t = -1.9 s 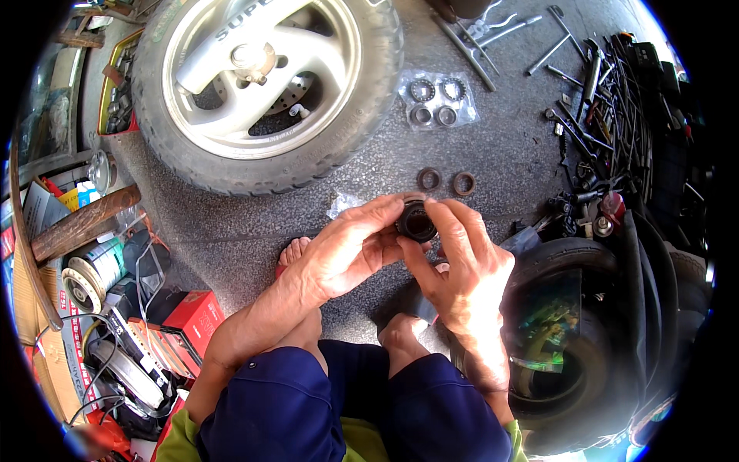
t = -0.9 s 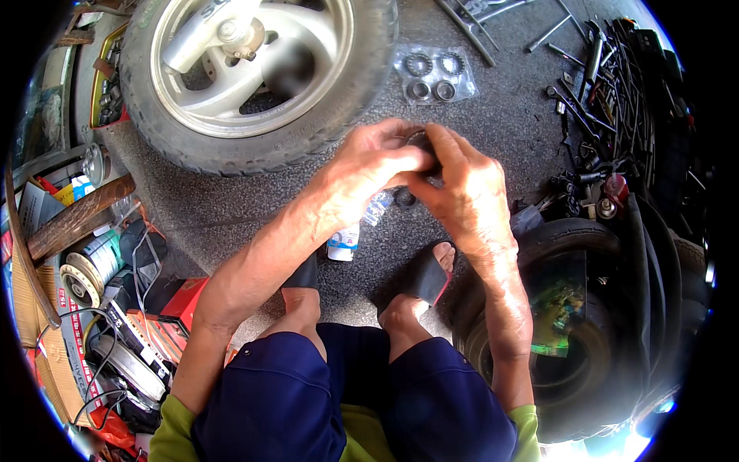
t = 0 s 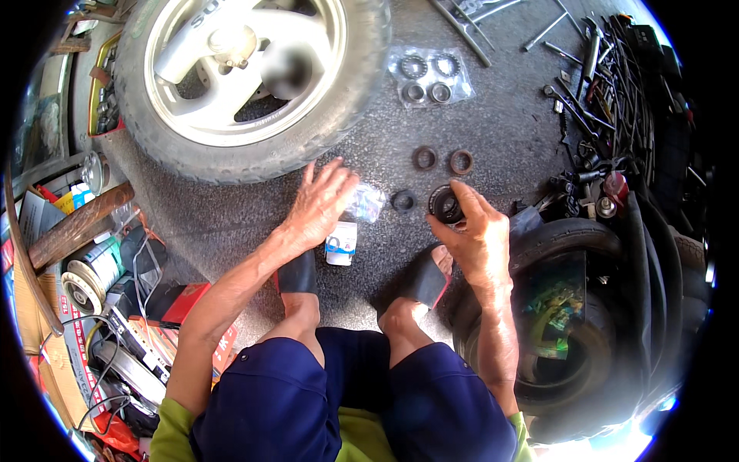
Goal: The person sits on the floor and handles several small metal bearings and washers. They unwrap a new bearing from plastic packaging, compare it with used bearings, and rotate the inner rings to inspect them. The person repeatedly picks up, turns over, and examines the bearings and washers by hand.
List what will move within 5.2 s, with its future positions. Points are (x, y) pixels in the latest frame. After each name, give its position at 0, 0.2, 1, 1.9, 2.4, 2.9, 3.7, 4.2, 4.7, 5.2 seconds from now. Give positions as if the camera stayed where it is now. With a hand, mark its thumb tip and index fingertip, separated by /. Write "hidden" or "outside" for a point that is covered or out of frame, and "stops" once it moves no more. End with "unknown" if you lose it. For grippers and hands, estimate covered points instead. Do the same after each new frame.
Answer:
stack of caged ball bearing rings: (447, 204) (439, 212) (421, 237) (404, 263) (394, 276) (447, 240) (481, 233) (456, 226) (451, 230) (439, 231)
black seal ring: (402, 201) (402, 201) (402, 201) (402, 201) (402, 201) (402, 201) (411, 198) (427, 213) (434, 209) (441, 205)
dark metal bearing race: (449, 206) (442, 213) (423, 239) (406, 265) (397, 278) (450, 242) (490, 239) (468, 235) (459, 236) (447, 235)
small clear plastic bag: (365, 203) (370, 201) (379, 226) (357, 266) (351, 280) (359, 266) (369, 246) (369, 246) hidden hidden
left hand: (340, 203)/(358, 178) (346, 213)/(359, 182) (364, 249)/(381, 205) (374, 259)/(384, 241) (367, 269)/(379, 257) (387, 212)/(386, 201) (395, 195)/(427, 189) (413, 206)/(440, 195) (442, 248)/(458, 215) (427, 196)/(448, 213)
right hand: (436, 218)/(455, 182) (428, 227)/(450, 188) (424, 259)/(428, 212) (406, 284)/(405, 236) (396, 297)/(395, 253) (435, 255)/(456, 221) (460, 252)/(491, 213) (440, 250)/(473, 204) (437, 253)/(467, 205) (427, 252)/(454, 206)

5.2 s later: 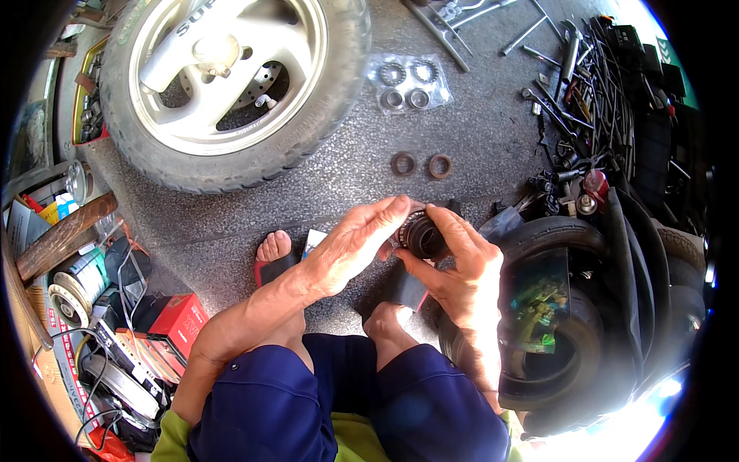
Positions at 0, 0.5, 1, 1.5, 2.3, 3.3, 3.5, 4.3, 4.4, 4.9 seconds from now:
stack of caged ball bearing rings: (418, 234) (379, 255) (376, 254) (382, 261) stops
black seal ring: (419, 209) (425, 205) (428, 206) (441, 214) (443, 211) (436, 217) (436, 216) (436, 214) (434, 214) (437, 230)
dark metal bearing race: (426, 238) (387, 261) (384, 257) (389, 262) (466, 255) (446, 224) (451, 226) (437, 218) (434, 218) (439, 233)
left hand: (405, 200)/(426, 216) (369, 159)/(434, 192) (385, 175)/(441, 191) (416, 212)/(454, 196) (418, 210)/(451, 191) (414, 210)/(444, 200) (413, 208)/(444, 201) (409, 204)/(441, 201) (408, 200)/(442, 201) (401, 184)/(445, 218)
right hand: (407, 256)/(432, 209) (376, 276)/(391, 228) (379, 283)/(393, 230) (387, 293)/(401, 246) (480, 269)/(463, 226) (449, 218)/(460, 201) (461, 218)/(469, 206) (431, 257)/(442, 241) (430, 254)/(461, 219) (433, 248)/(450, 201)

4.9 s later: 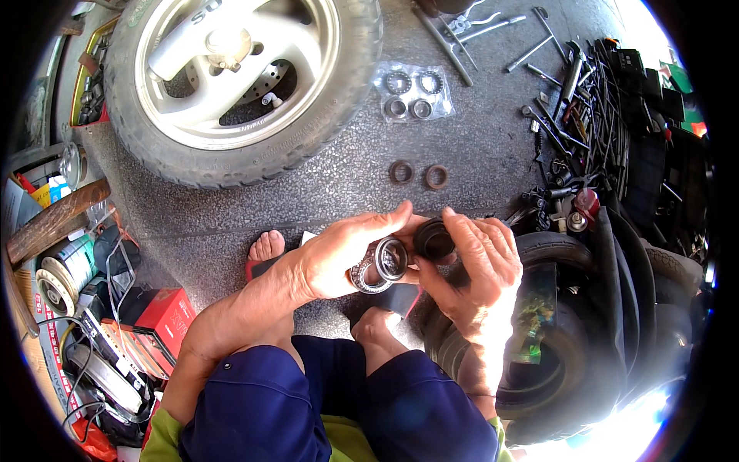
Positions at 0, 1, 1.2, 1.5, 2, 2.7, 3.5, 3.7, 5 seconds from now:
black seal ring: (434, 239) (396, 262) (402, 263) (411, 266) (440, 244) (441, 238) (411, 248) (411, 247) (426, 237)
dark metal bearing race: (436, 243) (400, 264) (407, 265) (417, 268) (445, 246) (445, 240) (415, 251) (414, 249) (427, 240)
left hand: (404, 193)/(442, 228) (405, 186)/(451, 221) (412, 186)/(454, 222) (411, 175)/(452, 221) (416, 181)/(460, 219) (414, 195)/(449, 216) (407, 174)/(456, 221) (406, 175)/(456, 221) (385, 161)/(451, 207)
right hand: (429, 257)/(450, 213) (395, 292)/(413, 245) (401, 292)/(418, 245) (402, 288)/(426, 244) (428, 266)/(458, 228) (433, 261)/(462, 222) (406, 270)/(426, 226) (403, 268)/(425, 224) (424, 264)/(444, 222)

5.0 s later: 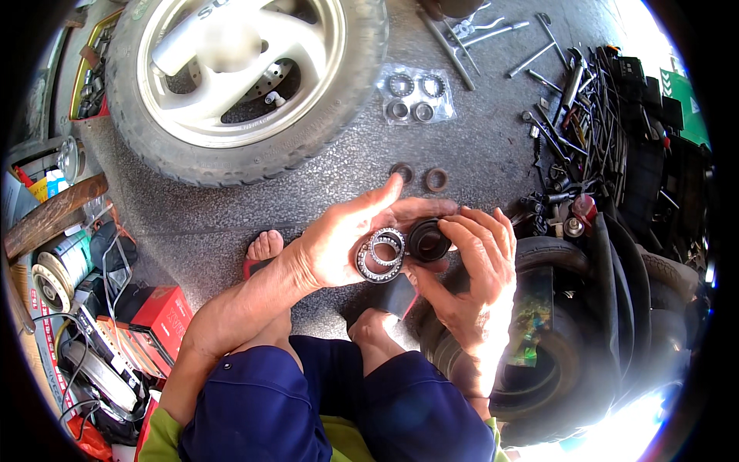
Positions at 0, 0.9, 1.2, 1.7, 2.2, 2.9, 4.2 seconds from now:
stack of caged ball bearing rings: (380, 256) (379, 257) (385, 257) (382, 258) (407, 278) hidden (343, 115)
black seal ring: (427, 240) (430, 224) (431, 230) (429, 232) (428, 234) hidden hidden
left hand: (389, 163)/(452, 211) (382, 159)/(453, 217) (383, 157)/(457, 215) (377, 152)/(455, 210) (419, 194)/(454, 216) (410, 204)/(440, 208) (298, 83)/(356, 90)
right hand: (424, 267)/(445, 226) (377, 291)/(389, 248) (376, 289)/(396, 253) (378, 285)/(395, 251) (404, 299)/(425, 272) (417, 263)/(441, 230) (346, 252)/(336, 223)

